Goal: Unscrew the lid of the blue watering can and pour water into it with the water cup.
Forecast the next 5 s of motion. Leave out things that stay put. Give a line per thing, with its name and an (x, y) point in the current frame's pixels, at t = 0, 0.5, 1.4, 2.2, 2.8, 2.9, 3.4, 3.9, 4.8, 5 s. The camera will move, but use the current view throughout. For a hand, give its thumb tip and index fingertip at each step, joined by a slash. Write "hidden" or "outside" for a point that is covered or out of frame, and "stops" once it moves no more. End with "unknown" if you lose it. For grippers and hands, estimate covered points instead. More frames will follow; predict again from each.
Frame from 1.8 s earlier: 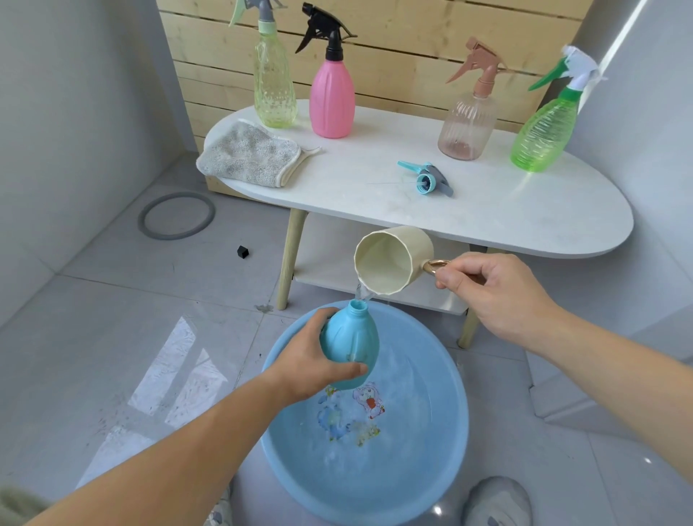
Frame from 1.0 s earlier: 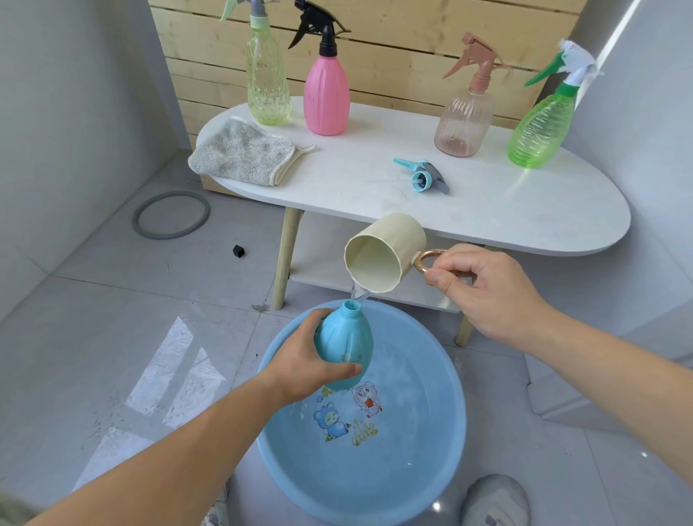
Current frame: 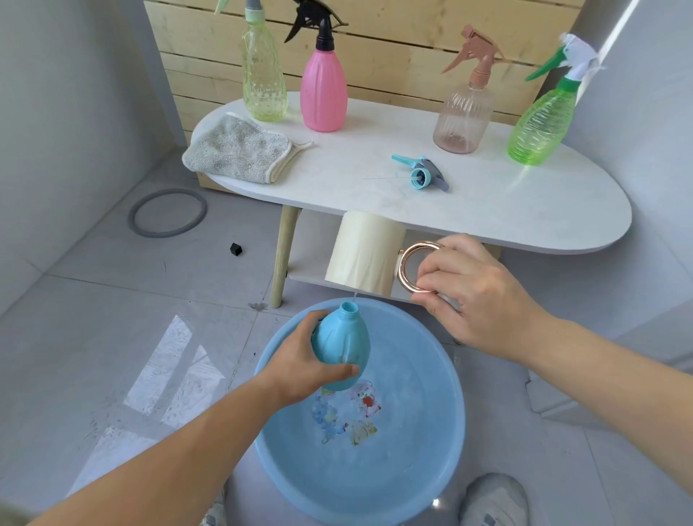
blue spray bottle body: (341, 346) (332, 369) (326, 382) (326, 378) (343, 354) stops
cream mug with gold handle: (366, 253) (370, 326) (357, 354) (350, 339) (380, 274) (381, 272) (388, 273) (390, 270) (389, 256) (388, 256)
left hand: (356, 371)/(337, 318) (348, 393)/(330, 342) (337, 406)/(325, 359) (338, 402)/(325, 352) (360, 384)/(338, 320) (362, 382)/(340, 320) stops
right hand: (415, 287)/(422, 289) (391, 336)/(401, 353) (378, 377)/(385, 383) (378, 346)/(375, 360) (429, 283)/(421, 310) (435, 281)/(424, 307) (435, 284)/(429, 308) (438, 284)/(432, 301) (434, 279)/(430, 293) (434, 281)/(437, 298)

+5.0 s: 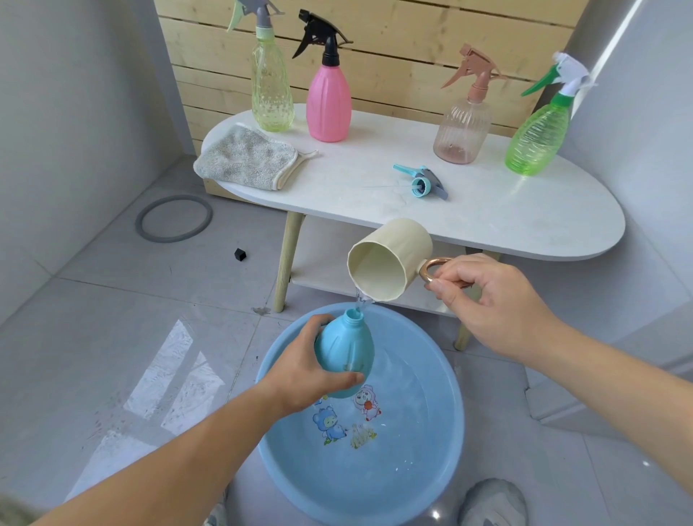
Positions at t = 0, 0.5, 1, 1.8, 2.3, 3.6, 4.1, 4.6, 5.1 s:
blue spray bottle body: (345, 352) (345, 355) (346, 355) (336, 373) (329, 378) (323, 367) (342, 350) stops
cream mug with gold handle: (389, 259) (385, 257) (373, 260) (367, 336) (355, 352) (356, 328) (383, 279) stops
left hand: (361, 378)/(341, 321) (361, 380)/(341, 324) (361, 380)/(342, 324) (349, 397)/(333, 346) (341, 401)/(327, 355) (340, 390)/(322, 342) (360, 377)/(338, 320) stops
right hand: (432, 284)/(435, 300) (430, 287)/(432, 297) (422, 295)/(431, 299) (383, 349)/(394, 362) (373, 372)/(387, 379) (387, 329)/(390, 345) (429, 283)/(432, 309) (429, 282)/(424, 301) (430, 285)/(424, 297)

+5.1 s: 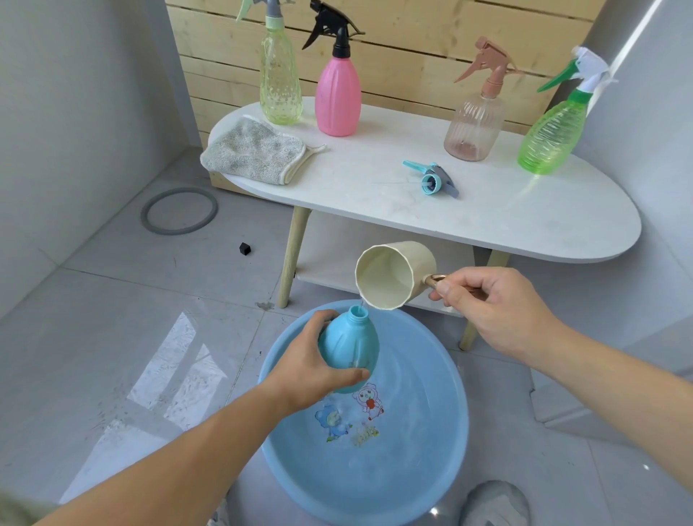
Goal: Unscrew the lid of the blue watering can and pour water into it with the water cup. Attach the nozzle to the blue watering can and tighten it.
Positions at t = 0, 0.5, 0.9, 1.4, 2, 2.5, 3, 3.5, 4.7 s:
blue spray bottle body: (350, 348) (349, 350) (349, 350) (345, 348) (359, 332) (401, 259) (453, 210) (453, 205) (405, 177)
blue and grey spray nozzle: (433, 178) (433, 178) (433, 178) (433, 178) (433, 178) (433, 178) (433, 178) (433, 178) (460, 103)
cream mug with gold handle: (395, 274) (394, 274) (393, 274) (411, 284) (436, 260) (493, 207) (543, 196) (554, 183) (554, 183)
left hand: (367, 373)/(344, 316) (366, 375)/(344, 319) (366, 375)/(343, 319) (362, 371)/(339, 316) (373, 358)/(356, 302) (416, 294)/(397, 224) (469, 241)/(452, 178) (471, 234)/(450, 175) (430, 200)/(401, 150)
right hand: (440, 285)/(434, 298) (436, 286)/(430, 297) (432, 286)/(429, 297) (443, 300)/(442, 312) (471, 296)/(483, 302) (563, 192)/(541, 216) (599, 189)/(590, 204) (623, 133)/(628, 149) (447, 84)/(456, 88)

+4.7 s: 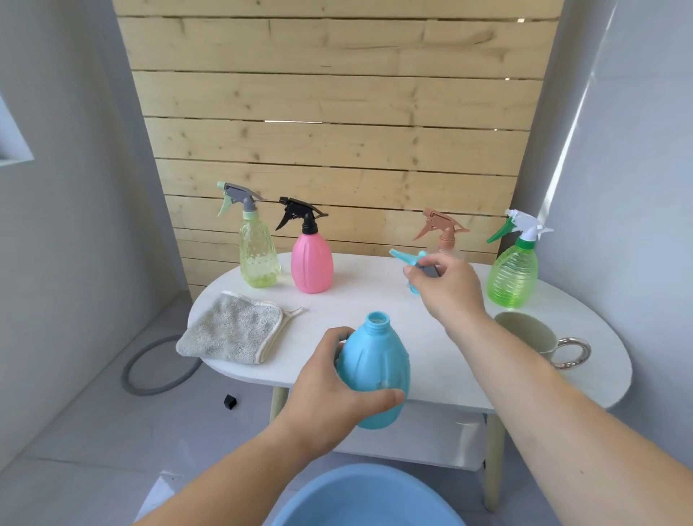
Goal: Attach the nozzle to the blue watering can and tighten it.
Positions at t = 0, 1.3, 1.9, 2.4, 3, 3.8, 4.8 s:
blue spray bottle body: (375, 370) (388, 333) (375, 328) (376, 327) (382, 326) (390, 326) (393, 328)
blue and grey spray nozzle: (419, 266) (382, 258) (368, 261) (370, 262) (369, 262) (380, 261) (386, 262)
left hand: (403, 398)/(367, 338) (413, 348)/(378, 305) (401, 340)/(370, 301) (398, 343)/(362, 296) (399, 345)/(364, 291) (404, 345)/(375, 299) (410, 345)/(384, 299)
right hand: (402, 263)/(412, 263) (375, 290)/(378, 233) (380, 286)/(367, 239) (378, 290)/(368, 244) (377, 290)/(376, 240) (388, 289)/(389, 240) (393, 292)/(389, 265)

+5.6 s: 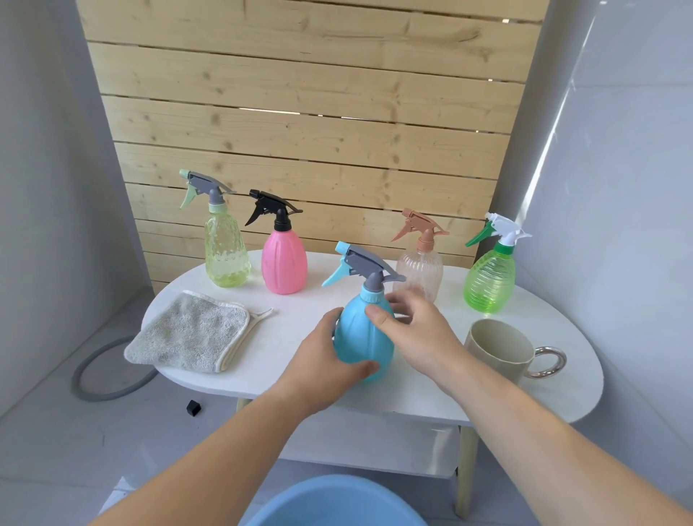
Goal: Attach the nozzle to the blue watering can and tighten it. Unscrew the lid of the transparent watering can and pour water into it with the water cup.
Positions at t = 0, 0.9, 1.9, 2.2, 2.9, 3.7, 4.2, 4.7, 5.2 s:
blue spray bottle body: (364, 336) (355, 273) (352, 266) stops
blue and grey spray nozzle: (363, 266) (349, 214) stops
transparent ribbed bottle body: (419, 275) (419, 275) (421, 274) (423, 280) (378, 421) (393, 454) (394, 464) (383, 450) (330, 450)
salmon pink spray nozzle: (420, 227) (420, 227) (420, 223) (434, 218) (414, 329) (424, 342) (414, 343) (432, 302) (458, 273)
left hand: (377, 366)/(353, 310) (365, 283)/(342, 255) (374, 297)/(360, 285) (393, 322)/(369, 277) (402, 489)/(358, 392) (399, 487)/(383, 425) (388, 486)/(385, 399) (384, 470)/(376, 391) (332, 482)/(316, 403)
right hand: (364, 306)/(377, 298) (373, 247)/(359, 253) (420, 233)/(425, 224) (434, 229)/(432, 220) (394, 365)/(416, 359) (417, 379)/(423, 370) (401, 379)/(406, 360) (425, 339)/(430, 325) (435, 293)/(443, 282)

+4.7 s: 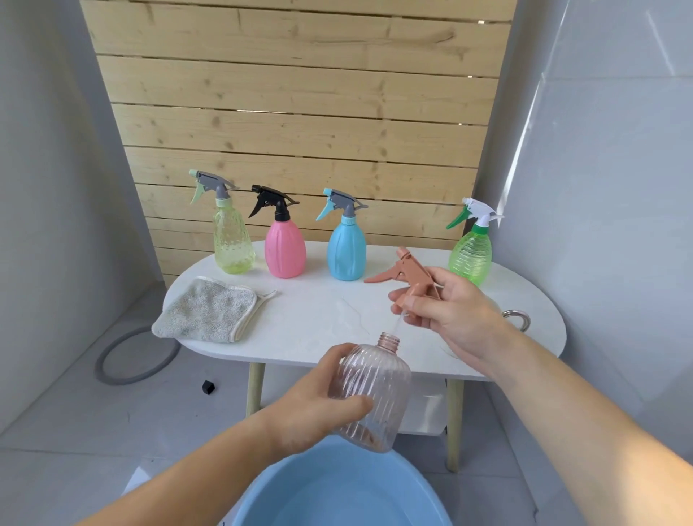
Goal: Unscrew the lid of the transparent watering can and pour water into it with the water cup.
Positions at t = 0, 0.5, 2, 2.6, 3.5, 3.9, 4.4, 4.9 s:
cream mug with gold handle: (471, 312) (471, 312) (468, 324) (453, 354) (347, 510) (342, 513) stops
transparent ribbed bottle body: (371, 395) (328, 398) (398, 398) (377, 424) outside outside outside outside
salmon pink spray nozzle: (408, 273) (434, 250) (380, 317) stops
left hand: (369, 401)/(364, 348) (329, 413)/(315, 361) (407, 418)/(388, 350) (386, 459)/(375, 388) outside outside outside outside
right hand: (402, 302)/(405, 289) (413, 267)/(421, 258) (511, 309)/(504, 325) (499, 361)/(505, 376) outside outside stops

